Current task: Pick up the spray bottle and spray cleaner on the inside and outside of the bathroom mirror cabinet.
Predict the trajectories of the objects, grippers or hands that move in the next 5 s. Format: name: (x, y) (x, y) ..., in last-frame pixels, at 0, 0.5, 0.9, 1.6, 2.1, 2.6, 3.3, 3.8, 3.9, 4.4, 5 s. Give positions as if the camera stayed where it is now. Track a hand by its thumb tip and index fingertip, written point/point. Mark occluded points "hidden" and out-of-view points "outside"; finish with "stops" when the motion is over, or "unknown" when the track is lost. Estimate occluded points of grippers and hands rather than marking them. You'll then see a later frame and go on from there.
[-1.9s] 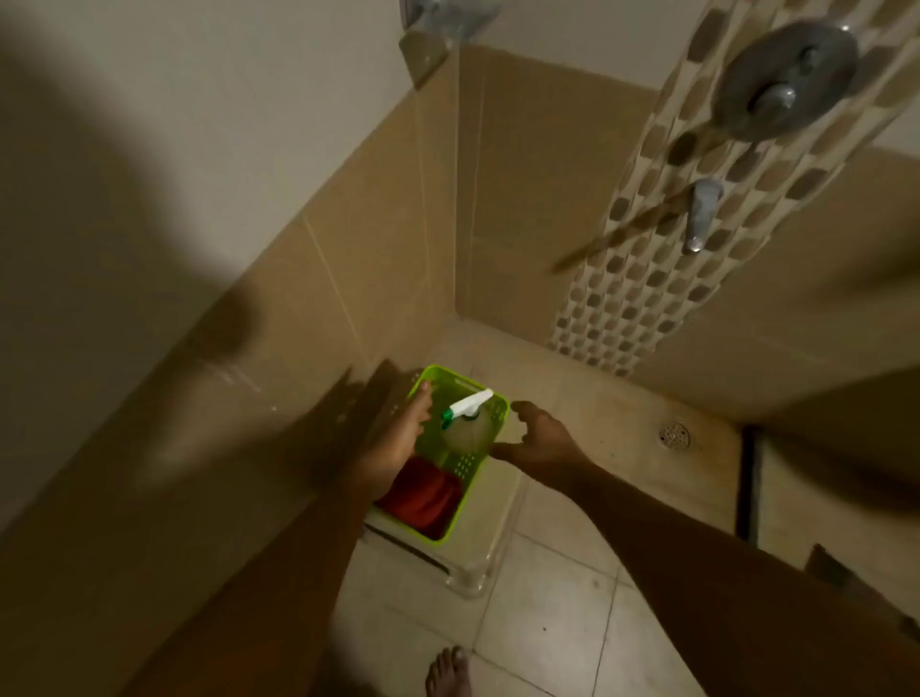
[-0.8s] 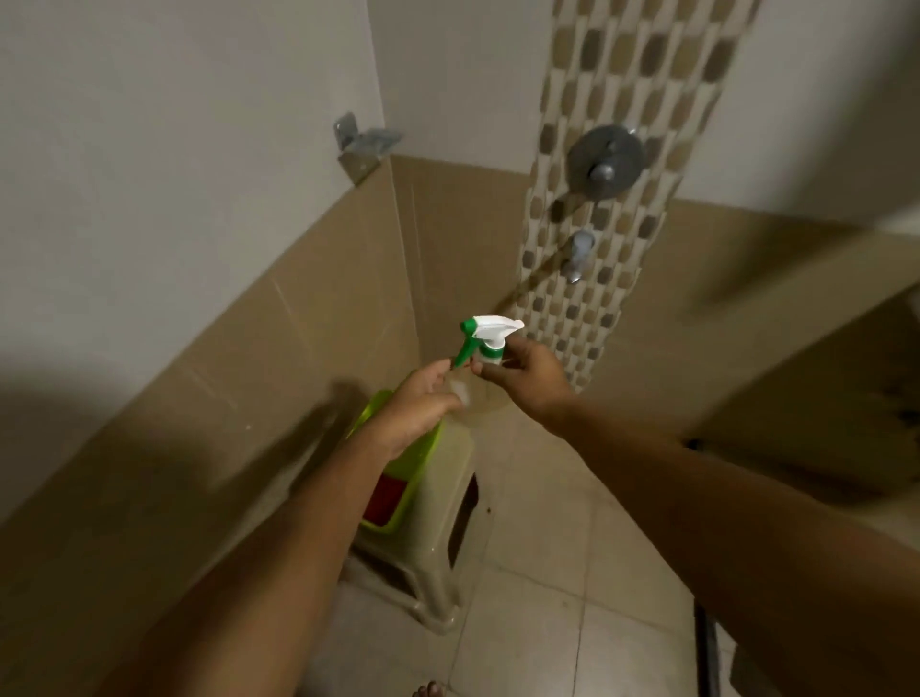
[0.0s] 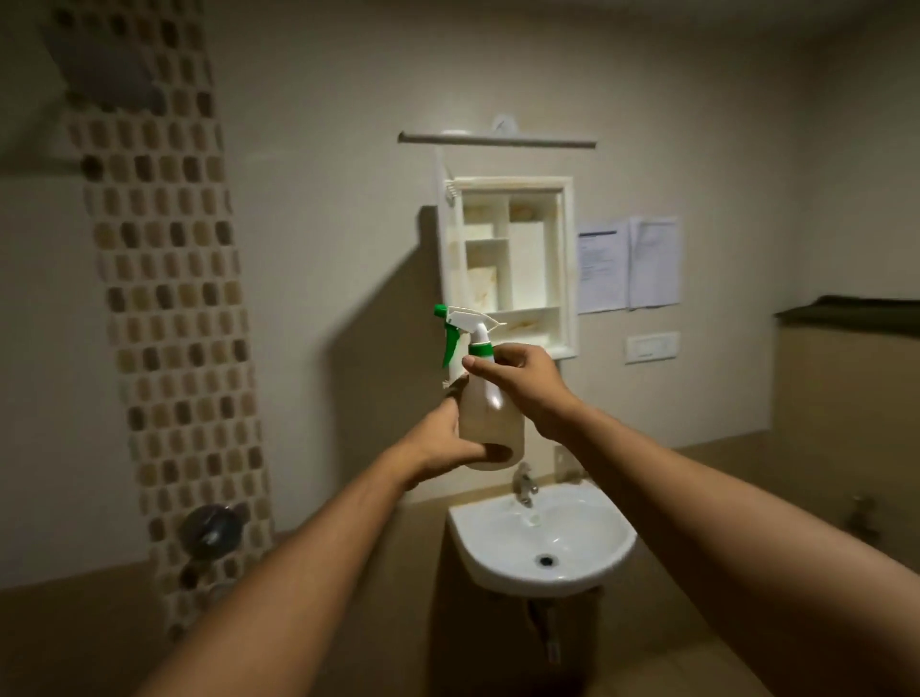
translucent spray bottle with green and white trigger: (487, 400) (600, 287) (604, 254) (540, 285) (535, 290) (530, 316) (527, 373) (541, 342) (542, 327) (544, 271) (554, 276)
white mirror cabinet door: (450, 270) (450, 270) (450, 270) (450, 270) (457, 282) (457, 278) (456, 271) (446, 274) (439, 278) (407, 290) (406, 283)
left hand: (512, 453)/(487, 386) (601, 328)/(592, 276) (593, 284)/(581, 254) (505, 208)/(459, 201) (511, 211)/(465, 213) (511, 231)/(462, 229) (506, 264)/(457, 262) (481, 293)/(469, 255) (482, 291)/(469, 255) (479, 284)/(474, 240) (483, 291)/(467, 249)
right hand: (472, 358)/(478, 370) (574, 233)/(566, 238) (586, 193)/(574, 208) (530, 227)/(519, 251) (534, 239)/(519, 258) (520, 267)/(507, 284) (508, 328)/(502, 343) (535, 297)/(522, 311) (538, 283)/(524, 296) (545, 220)/(530, 230) (566, 229)/(551, 242)

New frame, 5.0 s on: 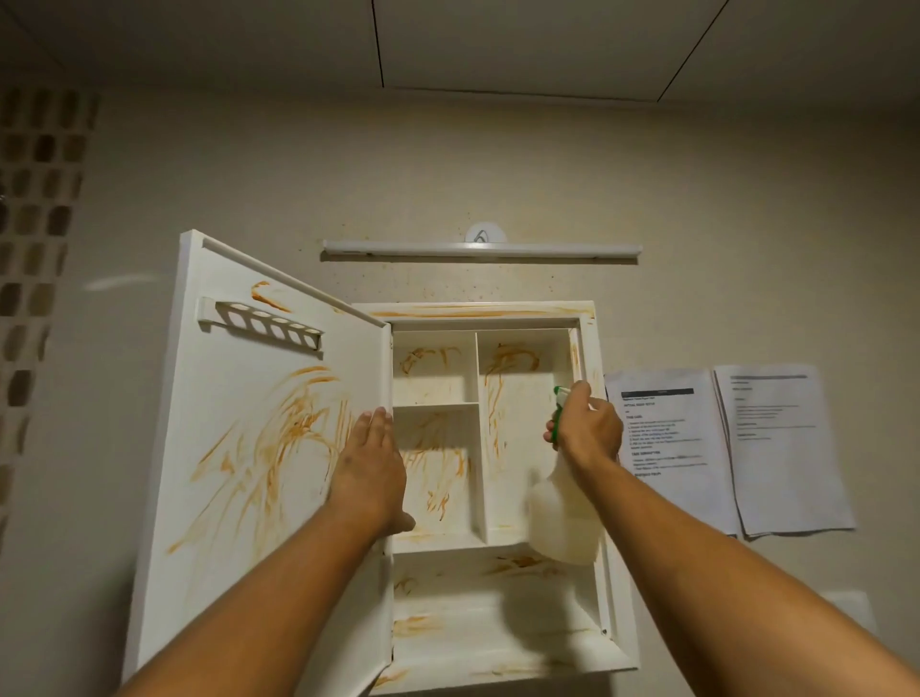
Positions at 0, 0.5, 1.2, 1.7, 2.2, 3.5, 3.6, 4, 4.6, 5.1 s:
translucent spray bottle with green and white trigger: (565, 486) (534, 560) (610, 649) outside outside outside outside hidden hidden hidden
white mirror cabinet door: (280, 481) (281, 482) (278, 461) (276, 459) (273, 441) (300, 476) stops
left hand: (414, 509)/(392, 422) (410, 528)/(386, 445) (419, 583)/(394, 498) (397, 600)/(384, 517) (406, 629)/(393, 548) unknown
right hand: (582, 389)/(558, 412) (524, 449)/(506, 476) (614, 532)/(587, 554) (518, 598)/(497, 616) (614, 625)/(588, 651) outside outside unknown

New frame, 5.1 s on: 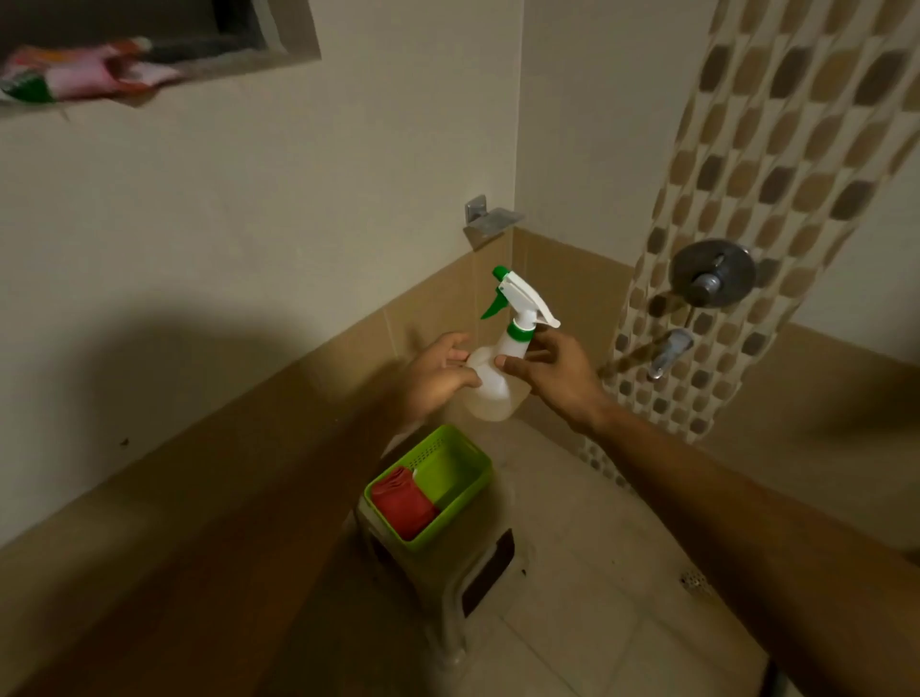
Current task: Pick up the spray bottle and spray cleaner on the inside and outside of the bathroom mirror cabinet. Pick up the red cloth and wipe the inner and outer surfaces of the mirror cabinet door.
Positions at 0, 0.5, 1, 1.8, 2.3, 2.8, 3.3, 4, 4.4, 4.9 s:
translucent spray bottle with green and white trigger: (505, 356) (459, 430) (460, 457) (457, 462) (457, 462) (457, 462) hidden hidden hidden hidden
red cloth: (402, 503) (402, 503) (402, 503) (400, 490) (387, 482) (439, 551) hidden hidden hidden hidden
left hand: (472, 386)/(464, 343) (423, 410)/(431, 412) (426, 425)/(441, 436) (372, 458)/(384, 463) (375, 494)/(383, 463) (419, 490)/(432, 490) unknown
right hand: (498, 361)/(509, 340) (443, 429)/(459, 416) (447, 457)/(463, 443) (369, 493)/(375, 479) (386, 476)/(382, 469) (476, 500)/(476, 512) unknown

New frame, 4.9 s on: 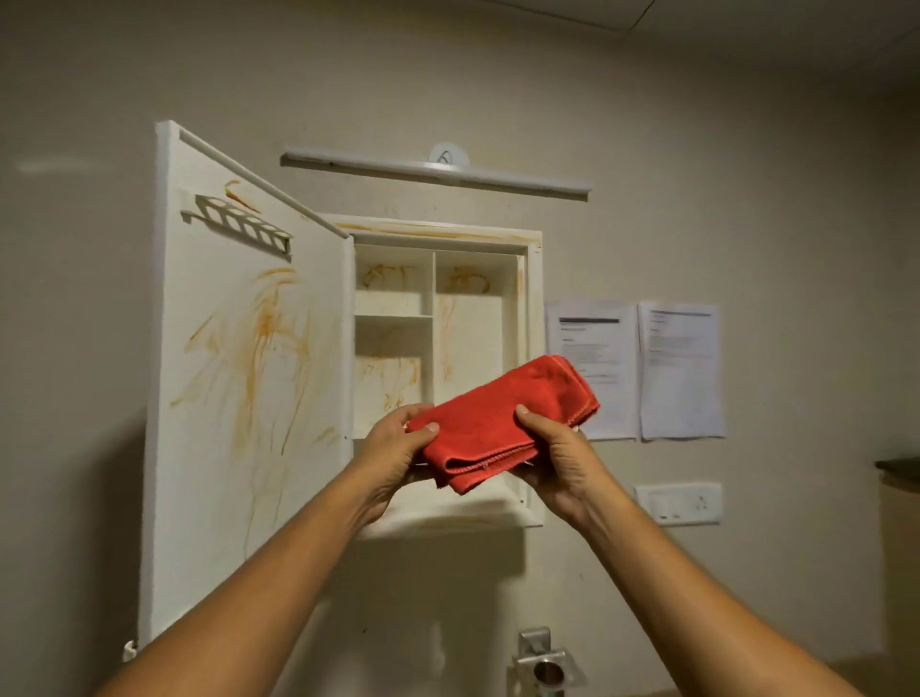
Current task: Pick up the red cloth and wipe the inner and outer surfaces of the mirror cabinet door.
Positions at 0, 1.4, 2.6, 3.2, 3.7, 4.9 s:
red cloth: (500, 423) (396, 344) (401, 289) (334, 254) (312, 224) (257, 187)
left hand: (433, 428)/(436, 413) (356, 299)/(381, 289) (377, 246)/(378, 246) (260, 81)/(215, 120) (204, 75)/(201, 107) (164, 52)/(150, 90)
right hand: (508, 416)/(507, 413) (406, 335)/(417, 327) (378, 287)/(374, 256) (334, 274)/(338, 245) (326, 237)/(313, 235) (247, 198)/(250, 198)

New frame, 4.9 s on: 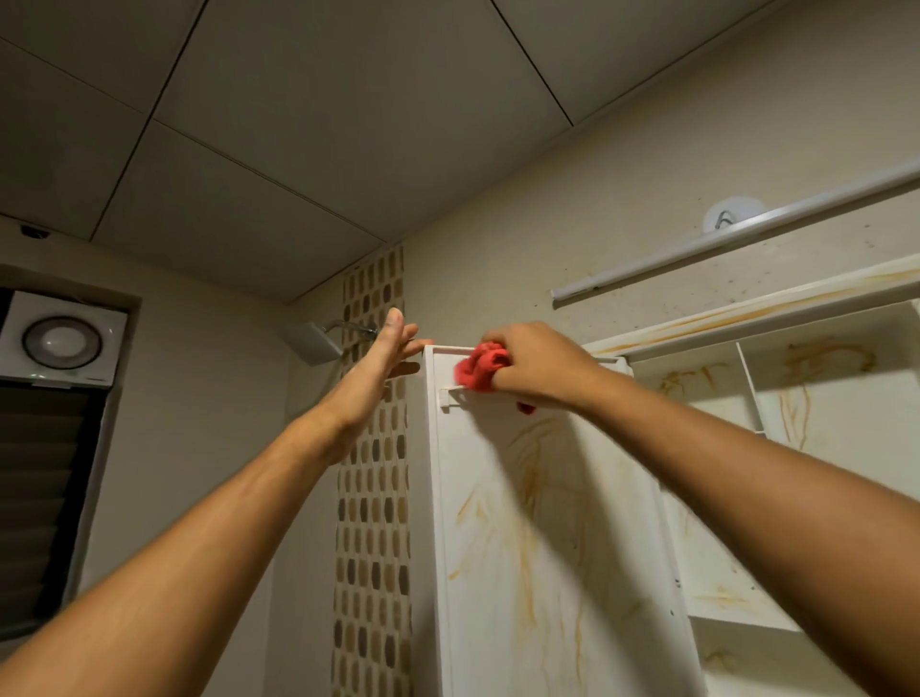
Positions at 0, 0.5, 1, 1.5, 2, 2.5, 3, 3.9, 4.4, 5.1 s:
red cloth: (483, 368) (538, 377) (527, 372) (531, 370) (512, 370) (598, 383) (605, 381) (547, 363) (575, 376) (547, 363)
white mirror cabinet door: (553, 539) (538, 540) (542, 533) (544, 529) (540, 526) (537, 532) (532, 534) (523, 531) (527, 531) (538, 527)
left hand: (397, 310)/(417, 324) (404, 303)/(415, 318) (404, 307)/(415, 321) (408, 315)/(418, 323) (415, 312)/(422, 322) (455, 341)/(435, 319) (462, 371)/(431, 317) (455, 374)/(429, 320) (455, 372)/(427, 318) (414, 335)/(398, 318)
right hand: (483, 377)/(485, 376) (560, 398)/(544, 382) (549, 384)/(538, 361) (534, 379)/(521, 367) (526, 378)/(520, 361) (611, 400)/(595, 373) (620, 394)/(617, 361) (585, 388)/(562, 341) (579, 390)/(570, 361) (553, 372)/(530, 344)

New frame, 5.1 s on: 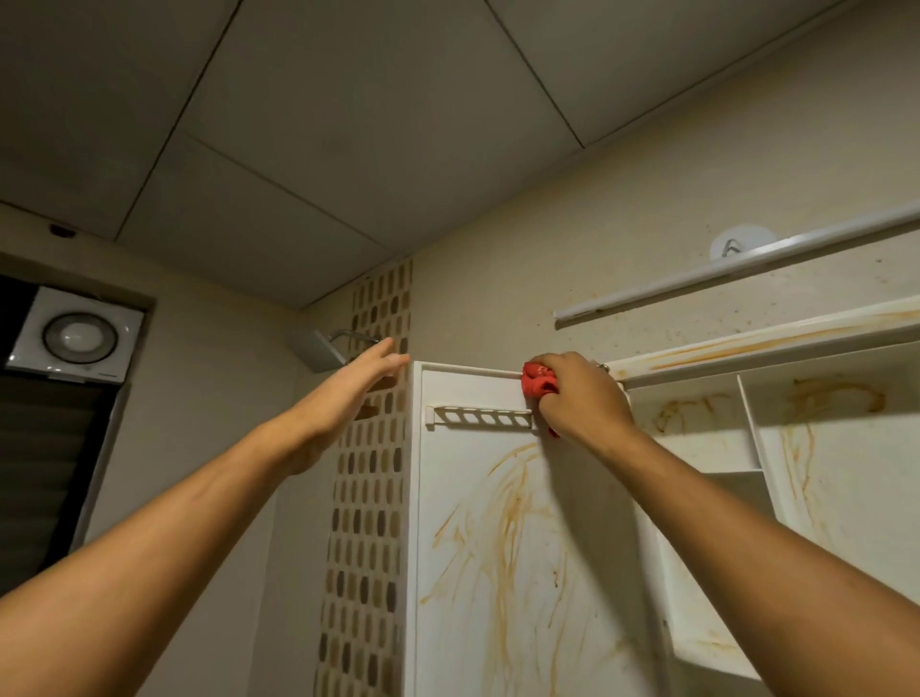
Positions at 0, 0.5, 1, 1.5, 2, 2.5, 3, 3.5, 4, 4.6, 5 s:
red cloth: (539, 385) (432, 385) (425, 458) (542, 457) (612, 471) (601, 478) (600, 503) (595, 553) (609, 588) (490, 689) (611, 696)
white mirror cabinet door: (525, 553) (532, 566) (527, 601) (532, 600) (532, 585) (531, 590) (529, 604) (531, 597) (533, 592) (549, 602) (553, 607)
left hand: (400, 351)/(390, 332) (313, 360)/(332, 367) (354, 342)/(378, 358) (411, 324)/(417, 331) (413, 333)/(433, 344) (417, 358)/(438, 357) (406, 415)/(436, 401) (389, 460)/(414, 435) (383, 503)/(406, 476) (438, 592)/(424, 516) (438, 696)/(424, 544)
right hand: (544, 395)/(523, 364) (435, 410)/(419, 358) (427, 520)/(409, 491) (552, 489)/(557, 427) (616, 499)/(612, 443) (601, 519)/(615, 453) (576, 549)/(590, 475) (580, 597)/(607, 520) (571, 629)/(587, 547) outside/(471, 650) outside/(585, 654)

